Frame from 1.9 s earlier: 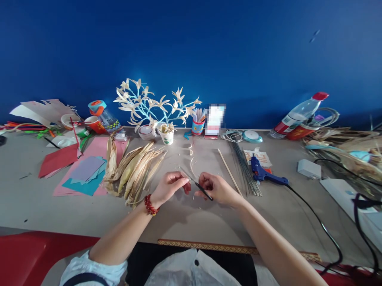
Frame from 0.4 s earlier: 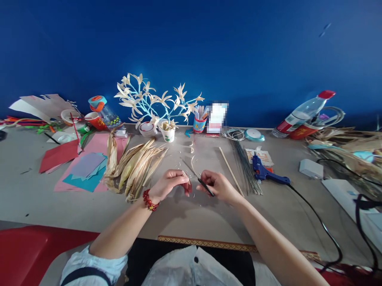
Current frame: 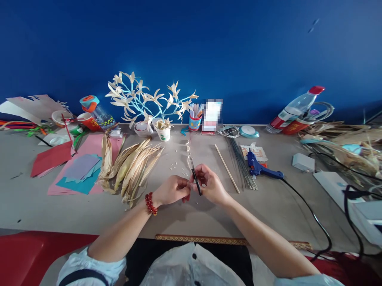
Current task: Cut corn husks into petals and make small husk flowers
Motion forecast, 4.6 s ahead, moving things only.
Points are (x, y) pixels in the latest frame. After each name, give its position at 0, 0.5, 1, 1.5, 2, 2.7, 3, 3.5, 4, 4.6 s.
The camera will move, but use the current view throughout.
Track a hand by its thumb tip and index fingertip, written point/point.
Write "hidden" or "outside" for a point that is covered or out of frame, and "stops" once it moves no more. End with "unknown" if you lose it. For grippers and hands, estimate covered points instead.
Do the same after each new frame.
black-handled scissors: (195, 175) (202, 170) (192, 178) (190, 180) (191, 181) (196, 177) (191, 189) (192, 193) stops
small corn husk petal: (190, 184) (191, 185) (180, 164) (179, 166) (178, 166) (180, 171) (184, 173) (192, 178) (191, 175) (190, 179)
left hand: (192, 189)/(189, 199) (187, 178)/(188, 184) (179, 165)/(181, 166) (179, 166)/(181, 167) (178, 166)/(180, 168) (177, 166)/(178, 168) (185, 172)/(182, 174) (191, 178)/(190, 179) (187, 172)/(189, 179) (185, 177)/(185, 180)
right hand: (189, 186)/(195, 177) (194, 180)/(200, 172) (189, 183)/(194, 181) (187, 186)/(195, 184) (187, 188)/(198, 185) (192, 182)/(203, 183) (196, 196)/(200, 188) (196, 180)/(196, 181) (197, 176)/(196, 179) (197, 179)/(197, 185)

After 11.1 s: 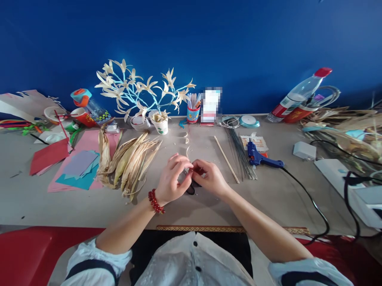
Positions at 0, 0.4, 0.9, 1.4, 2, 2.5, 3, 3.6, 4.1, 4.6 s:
left hand: (189, 174)/(194, 168) (188, 172)/(192, 171) (189, 171)/(191, 172) (185, 167)/(186, 170) (185, 168)/(187, 171) (185, 168)/(187, 171) (182, 164)/(183, 167) (181, 165)/(182, 167) (183, 169)/(189, 166) (191, 176)/(188, 171)
right hand: (194, 173)/(193, 174) (195, 174)/(195, 174) (197, 172)/(196, 173) (201, 167)/(200, 167) (198, 168)/(197, 170) (197, 168)/(196, 170) (201, 164)/(199, 167) (202, 161)/(201, 166) (195, 171)/(193, 173) (190, 178)/(191, 179)

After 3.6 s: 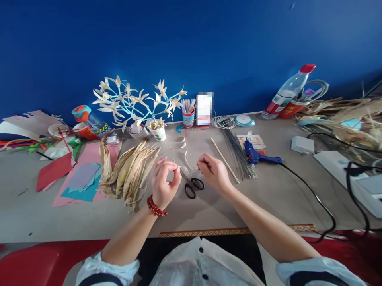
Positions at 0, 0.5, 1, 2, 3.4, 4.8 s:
small corn husk petal: (183, 168) (187, 174) (185, 177) (183, 171) (183, 139) hidden
left hand: (178, 169)/(179, 172) (181, 173)/(185, 170) (188, 180)/(186, 175) (174, 168)/(180, 163) (178, 142)/(181, 143) (126, 166)/(129, 166)
right hand: (200, 164)/(199, 169) (191, 175)/(191, 177) (187, 182)/(189, 183) (190, 176)/(191, 177) (194, 171)/(193, 174) (192, 174)/(193, 177)

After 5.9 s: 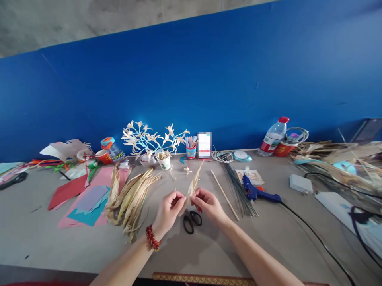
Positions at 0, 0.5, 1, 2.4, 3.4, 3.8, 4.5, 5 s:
pointed corn husk leaf: (192, 188) (189, 197) (189, 194) (192, 191) (195, 188) (195, 188) (183, 187) (160, 188)
left hand: (185, 197)/(185, 203) (191, 193)/(191, 196) (187, 195)/(191, 198) (190, 195)/(189, 198) (191, 196)/(190, 199) (191, 196)/(190, 200) (176, 193)/(178, 199) (159, 191)/(156, 184)
right hand: (192, 196)/(194, 200) (195, 193)/(196, 200) (191, 196)/(195, 201) (192, 199)/(194, 200) (193, 198)/(196, 200) (193, 198)/(196, 200) (213, 183)/(216, 185) (203, 185)/(207, 190)

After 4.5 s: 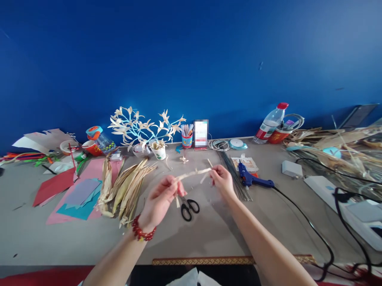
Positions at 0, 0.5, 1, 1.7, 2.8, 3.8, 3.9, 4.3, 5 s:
pointed corn husk leaf: (181, 179) (155, 179) stops
long narrow corn husk strip: (205, 172) (203, 172) (208, 169) (187, 168) (214, 172) (197, 168) (200, 167) (187, 180) (187, 185)
wooden stick: (210, 164) (210, 164) (210, 164) (222, 183) (188, 181) (186, 184) (186, 185) (189, 190) (187, 190)
left hand: (174, 186)/(175, 190) (155, 182)/(151, 175) (186, 189)/(188, 188) (181, 180)/(182, 181) (188, 187)/(187, 191) (186, 187)/(185, 190) (186, 188)/(184, 191) (185, 190)/(185, 193) (186, 191)/(185, 195)
right hand: (210, 172)/(213, 173) (200, 174)/(204, 180) (197, 177)/(198, 183) (216, 180)/(218, 179) (190, 184)/(193, 197) (189, 186)/(190, 201) (188, 187)/(191, 202) (191, 187)/(198, 203) (189, 188)/(193, 205)

